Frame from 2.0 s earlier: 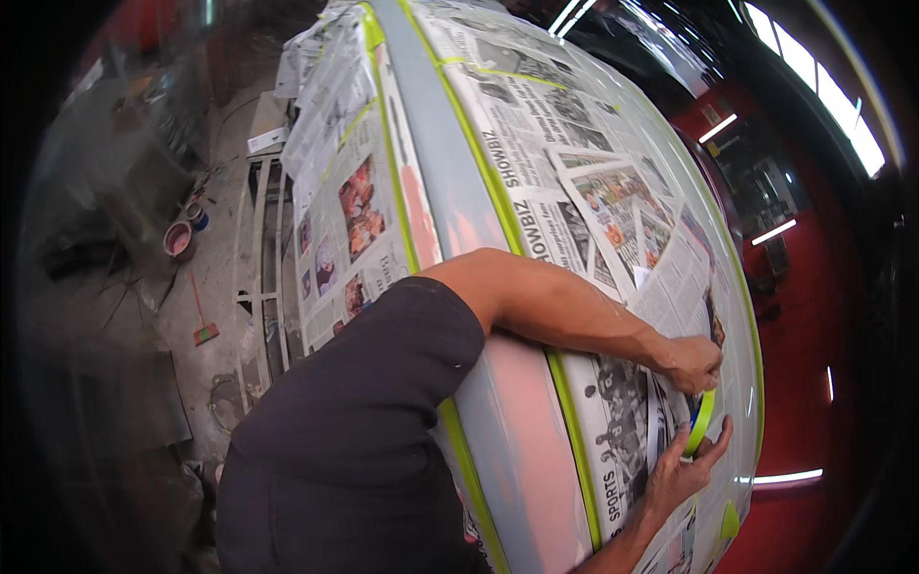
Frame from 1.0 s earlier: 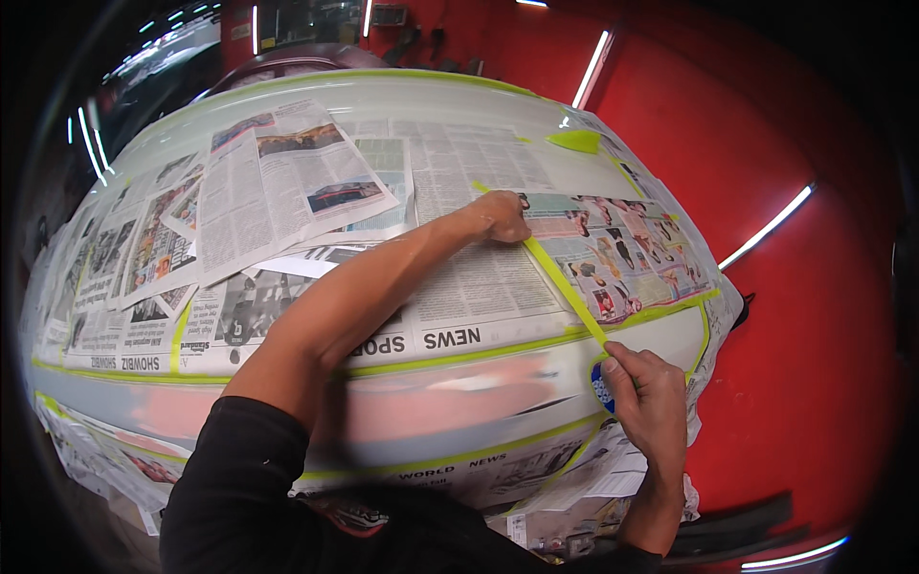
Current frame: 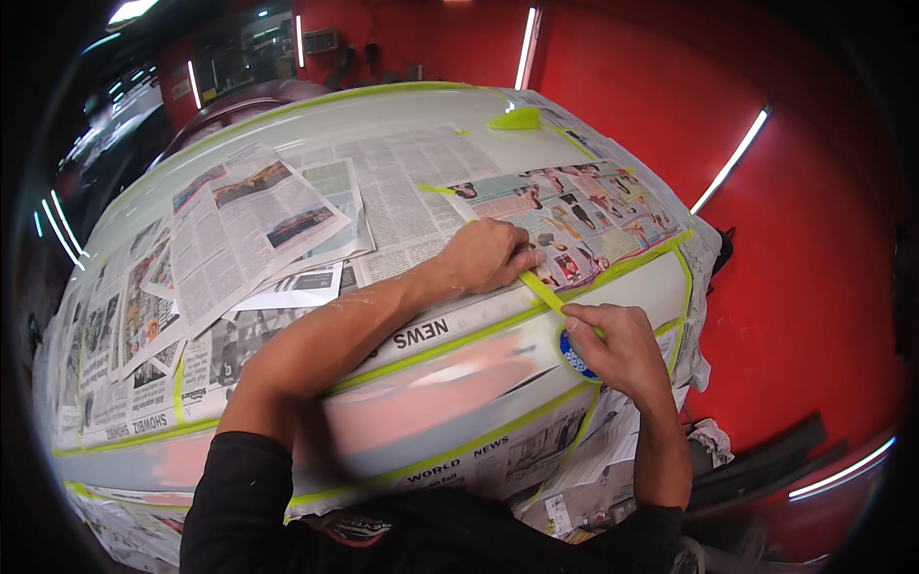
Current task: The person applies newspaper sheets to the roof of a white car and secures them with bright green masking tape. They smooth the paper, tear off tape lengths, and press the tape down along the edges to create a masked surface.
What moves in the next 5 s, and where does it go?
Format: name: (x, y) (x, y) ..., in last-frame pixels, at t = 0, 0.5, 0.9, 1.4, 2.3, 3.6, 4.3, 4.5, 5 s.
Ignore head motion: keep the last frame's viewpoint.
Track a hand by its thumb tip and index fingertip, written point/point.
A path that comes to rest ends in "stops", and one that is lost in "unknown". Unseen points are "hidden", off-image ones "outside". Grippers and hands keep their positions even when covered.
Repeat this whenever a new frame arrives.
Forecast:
roll of bright green masking tape: (582, 352) (581, 356) (572, 348) hidden hidden (579, 355) (574, 365) (565, 366) (560, 363)
left hand: (540, 261)/(514, 256) (544, 302)/(535, 283) (545, 315)/(526, 286) (566, 305)/(562, 281) (490, 278)/(482, 271) (491, 302)/(482, 274) (485, 243)/(464, 223) (471, 230)/(446, 215) (577, 281)/(572, 265)
right hand: (575, 323)/(573, 311) (569, 328)/(567, 330) (552, 322)/(563, 323) (586, 339)/(594, 354) (409, 408)/(405, 391) (524, 349)/(535, 331) (525, 359)/(532, 340) (517, 360)/(525, 344) (517, 362)/(525, 343)

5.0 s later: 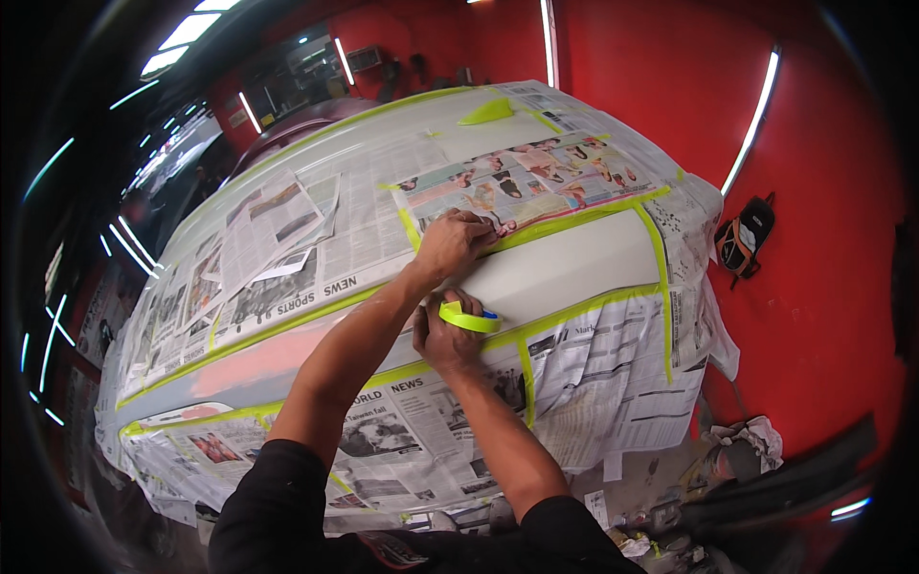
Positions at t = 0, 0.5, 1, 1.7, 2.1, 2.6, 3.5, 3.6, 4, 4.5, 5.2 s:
roll of bright green masking tape: (470, 317) (475, 317) (474, 317) (474, 314) (479, 310) (659, 230) (636, 237) (634, 241) (596, 274) (536, 440) (535, 463)
left hand: (493, 244)/(491, 230) (486, 252)/(487, 227) (436, 266)/(423, 219) (328, 305)/(309, 278) (264, 340)/(238, 327) (262, 345)/(239, 332) (263, 346)/(242, 330) (264, 347)/(243, 331) (265, 347)/(241, 334) (258, 345)/(234, 336) (271, 359)/(248, 348)
right hand: (425, 312)/(432, 297) (427, 314)/(434, 302) (429, 310)/(435, 296) (427, 309)/(434, 295) (432, 307)/(438, 292) (612, 227)/(625, 215) (591, 241)/(599, 221) (591, 249)/(597, 227) (566, 293)/(562, 264) (506, 467)/(512, 449) (513, 486)/(526, 486)

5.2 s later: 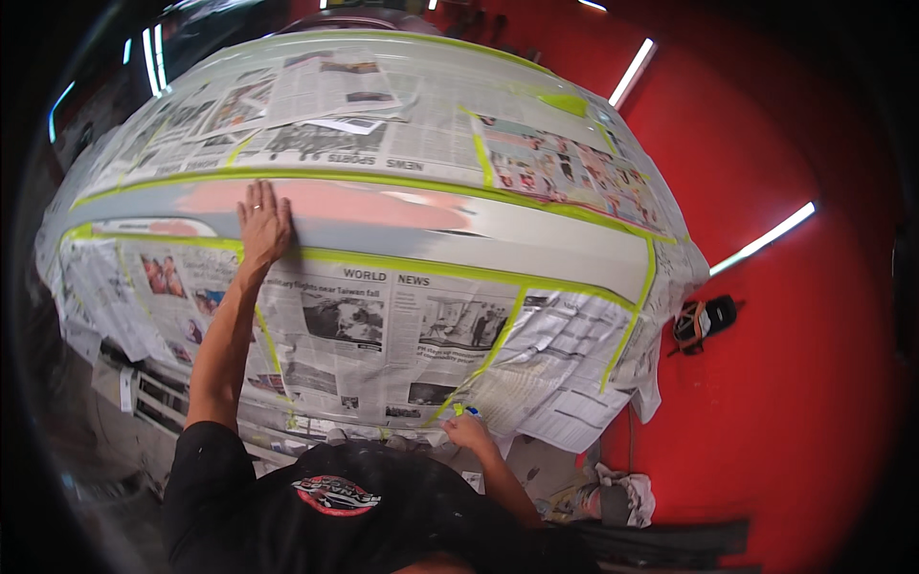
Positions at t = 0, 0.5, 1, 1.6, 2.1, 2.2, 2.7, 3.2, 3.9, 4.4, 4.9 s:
roll of bright green masking tape: (467, 412) (438, 442) (456, 410) (452, 441) (451, 435) (449, 436) (455, 442) (479, 423) (586, 271) (570, 221) (567, 223)
left hand: (285, 202)/(266, 181) (316, 491)/(311, 493) (315, 448)/(309, 446) (339, 444)/(334, 443) (337, 451)/(332, 450) (337, 449)/(332, 449) (442, 257)/(419, 214) (331, 211)/(294, 186) (310, 204)/(274, 191) (309, 221)/(279, 198) (306, 226)/(278, 201)
right hand: (439, 424)/(448, 430) (426, 458)/(439, 462) (434, 425)/(444, 430) (432, 456)/(441, 460) (431, 451)/(443, 455) (429, 451)/(440, 456) (434, 456)/(444, 460) (458, 432)/(465, 432) (549, 259)/(564, 244) (536, 215)/(543, 218) (536, 218)/(539, 226)

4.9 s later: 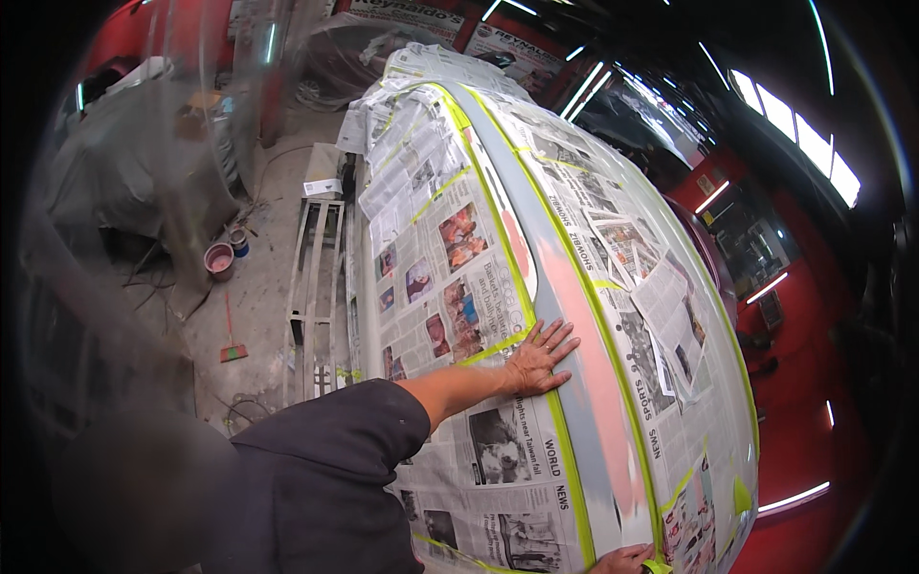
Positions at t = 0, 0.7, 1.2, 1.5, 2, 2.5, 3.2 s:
roll of bright green masking tape: (656, 567) (655, 570) (651, 572) (649, 573) outside (637, 573) (645, 538)
right hand: (650, 545)/(643, 550) (650, 548)/(653, 547) (651, 546)/(656, 545) (650, 546)/(657, 544) (642, 546)/(650, 544) (637, 544)/(649, 540) (638, 506)/(645, 504)

